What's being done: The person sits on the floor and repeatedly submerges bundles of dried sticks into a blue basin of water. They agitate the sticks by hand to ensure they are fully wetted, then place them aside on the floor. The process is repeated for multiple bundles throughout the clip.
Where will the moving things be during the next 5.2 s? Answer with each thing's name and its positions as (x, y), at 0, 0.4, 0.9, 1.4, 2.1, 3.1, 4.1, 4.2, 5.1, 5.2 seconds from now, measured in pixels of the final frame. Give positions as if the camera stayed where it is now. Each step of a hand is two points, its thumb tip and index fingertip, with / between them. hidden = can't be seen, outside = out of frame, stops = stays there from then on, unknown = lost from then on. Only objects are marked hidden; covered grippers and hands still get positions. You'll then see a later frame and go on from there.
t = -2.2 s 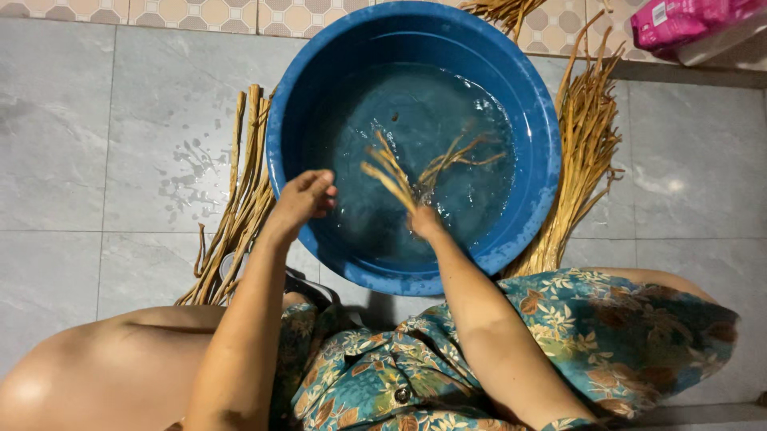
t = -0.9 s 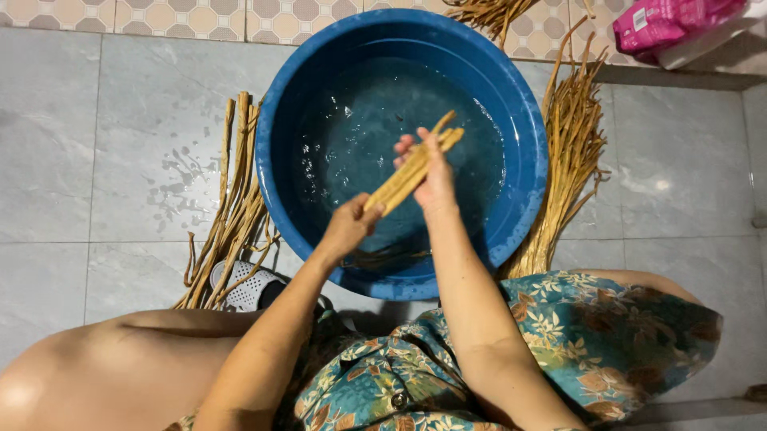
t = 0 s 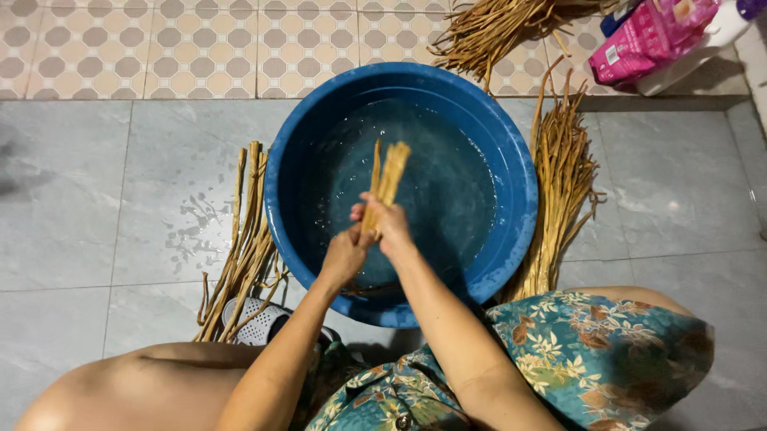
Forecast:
bundle of dried tan stalks: (378, 201) (396, 226) (357, 205) (370, 218) (401, 239) (380, 228) (383, 215) (375, 211) (383, 229) (383, 228)
left hand: (372, 230)/(372, 234) (387, 253)/(385, 260) (361, 226)/(361, 226) (367, 232)/(368, 240) (386, 255)/(382, 271) (387, 236)/(391, 239) (378, 233)/(385, 241) (372, 229)/(378, 240) (383, 242)/(385, 253) (381, 241)/(384, 252)
right hand: (374, 194)/(366, 193) (417, 176)/(407, 173) (357, 200)/(349, 204) (399, 186)/(388, 187) (418, 182)/(404, 181) (392, 176)/(377, 172) (389, 176)/(377, 171) (370, 191)/(362, 178) (406, 184)/(394, 194) (415, 179)/(399, 192)

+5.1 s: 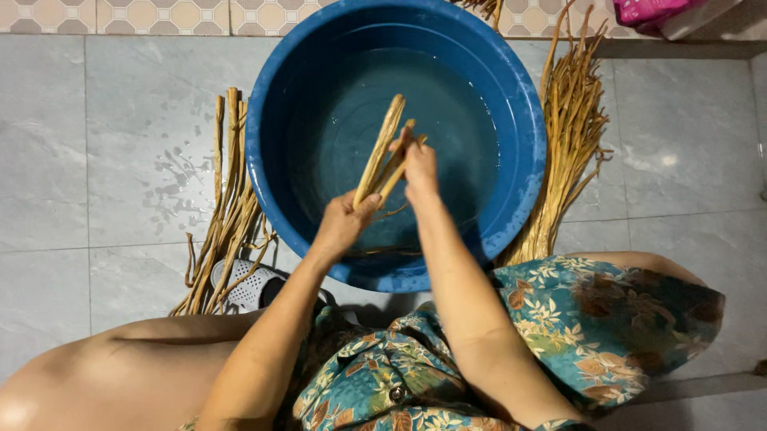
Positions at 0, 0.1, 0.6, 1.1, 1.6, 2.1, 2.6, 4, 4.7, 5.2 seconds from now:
bundle of dried tan stalks: (376, 182) (377, 181) (391, 195) (362, 176) (360, 173) (338, 172) (419, 95) outside hidden hidden
left hand: (377, 196)/(379, 207) (374, 195)/(378, 207) (389, 210)/(382, 231) (370, 197)/(369, 222) (361, 193)/(360, 217) (345, 183)/(340, 204) (310, 153)/(297, 136) (360, 206)/(358, 200) (244, 111)/(246, 113) (212, 188)/(195, 189)
right hand: (402, 134)/(388, 145) (411, 127)/(393, 142) (400, 133)/(390, 139) (356, 157)/(346, 155) (362, 154)/(354, 148) (404, 155)/(413, 100) (428, 146)/(434, 134) (760, 78)/outside (565, 257)/(567, 258) (638, 100)/(634, 69)

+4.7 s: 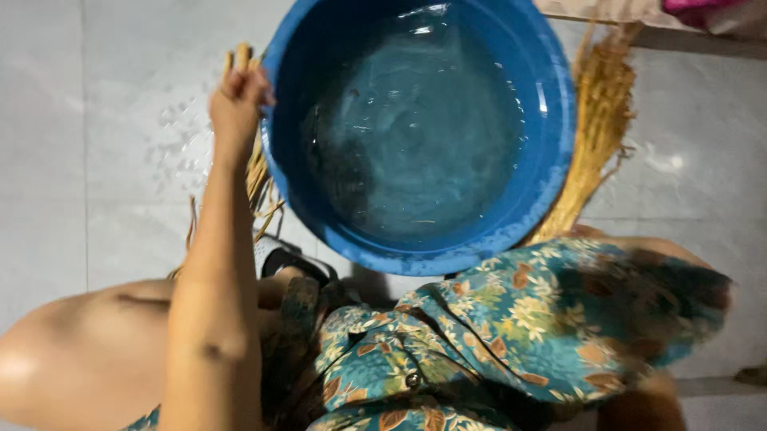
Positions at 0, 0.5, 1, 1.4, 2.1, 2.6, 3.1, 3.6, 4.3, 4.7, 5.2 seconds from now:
bundle of long dried tan stalks: (254, 168) (254, 168) (229, 144) (218, 146) outside (184, 92) (428, 105) (435, 112) (401, 109) (397, 85) (359, 130)
left hand: (264, 71)/(267, 73) (222, 152)/(203, 150) (262, 157)/(232, 151) (251, 146)/(240, 148) (79, 51)/(92, 49) (311, 99)/(308, 62) (329, 147)/(334, 128) (358, 198)/(358, 189) (388, 176)/(397, 189) (374, 174)/(374, 179) (301, 173)/(298, 183)
right hand: (575, 251)/(577, 252) (687, 95)/(687, 60) (572, 145)/(570, 106) (564, 138)/(565, 104) (484, 113)/(467, 64) (377, 108)/(360, 71) (402, 160)/(422, 145) (417, 181)/(423, 173) (378, 145)/(371, 171) (375, 145)/(368, 166) (498, 144)/(474, 153)

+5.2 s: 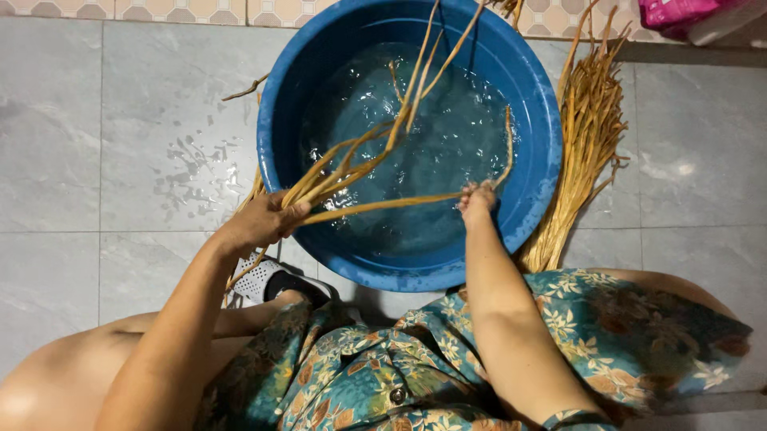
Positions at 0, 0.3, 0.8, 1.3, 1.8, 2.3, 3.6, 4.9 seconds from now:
bundle of long dried tan stalks: (357, 162) (360, 153) (382, 170) (353, 168) (354, 148) (333, 171) (335, 170) (373, 164)
left hand: (307, 202)/(305, 211) (325, 184)/(325, 197) (353, 220)/(342, 233) (294, 201)/(291, 207) (316, 190)/(316, 181) (253, 195)/(258, 194) (274, 199)/(262, 207) (345, 224)/(325, 209)
right hand: (492, 165)/(470, 175) (393, 163)/(427, 143) (405, 173)/(404, 180) (493, 163)/(479, 168) (390, 145)/(375, 159) (469, 168)/(464, 180) (459, 138)/(491, 137) (343, 155)/(357, 135)

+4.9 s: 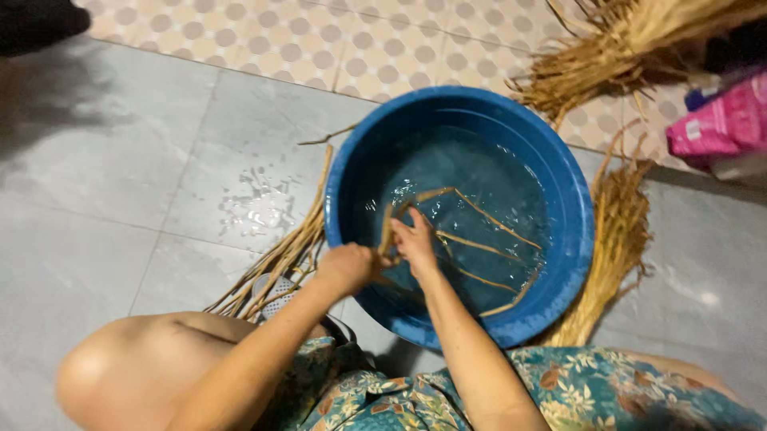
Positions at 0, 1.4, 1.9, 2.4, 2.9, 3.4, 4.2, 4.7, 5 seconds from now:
bundle of long dried tan stalks: (422, 233) (434, 251) (423, 206) (422, 255) (407, 233) (424, 238) (390, 221) (414, 242) (388, 212)
left hand: (389, 282)/(373, 265) (398, 253)/(393, 242) (410, 213)/(411, 205) (418, 265)/(410, 266) (403, 242)/(397, 263) (414, 257)/(412, 257) (396, 225)/(400, 230) (411, 253)/(412, 251) (394, 217)/(394, 219)
right hand: (396, 221)/(409, 206) (417, 249)/(418, 257) (416, 202)/(403, 205) (471, 210)/(456, 217) (400, 215)/(395, 209) (469, 186)/(456, 183) (494, 199)/(468, 195) (464, 198)/(451, 202) (478, 186)/(464, 184)

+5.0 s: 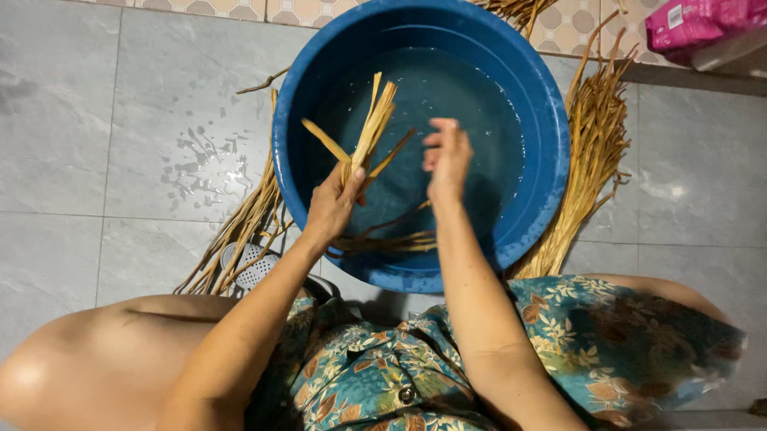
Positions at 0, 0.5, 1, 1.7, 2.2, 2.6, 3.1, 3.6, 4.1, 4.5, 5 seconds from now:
bundle of long dried tan stalks: (357, 168) (393, 200) (378, 190) (362, 157) (370, 165) (382, 170) (374, 163) (397, 193) (402, 209) (375, 166) (373, 163)
left hand: (364, 172)/(365, 174) (387, 208)/(385, 200) (381, 209)/(374, 178) (374, 175)/(375, 171) (380, 176)/(383, 181) (381, 184)/(385, 191) (370, 177)/(374, 191) (395, 208)/(389, 214) (397, 222)/(387, 236) (370, 179)/(377, 201) (382, 177)/(379, 163)
right hand: (450, 125)/(436, 124) (450, 134)/(440, 143) (368, 156)/(370, 139) (374, 143)/(374, 150) (456, 123)/(428, 126) (389, 140)/(383, 142) (386, 145)/(370, 134) (440, 133)/(420, 136) (423, 142)/(414, 147) (402, 142)/(375, 132) (374, 140)/(374, 126)

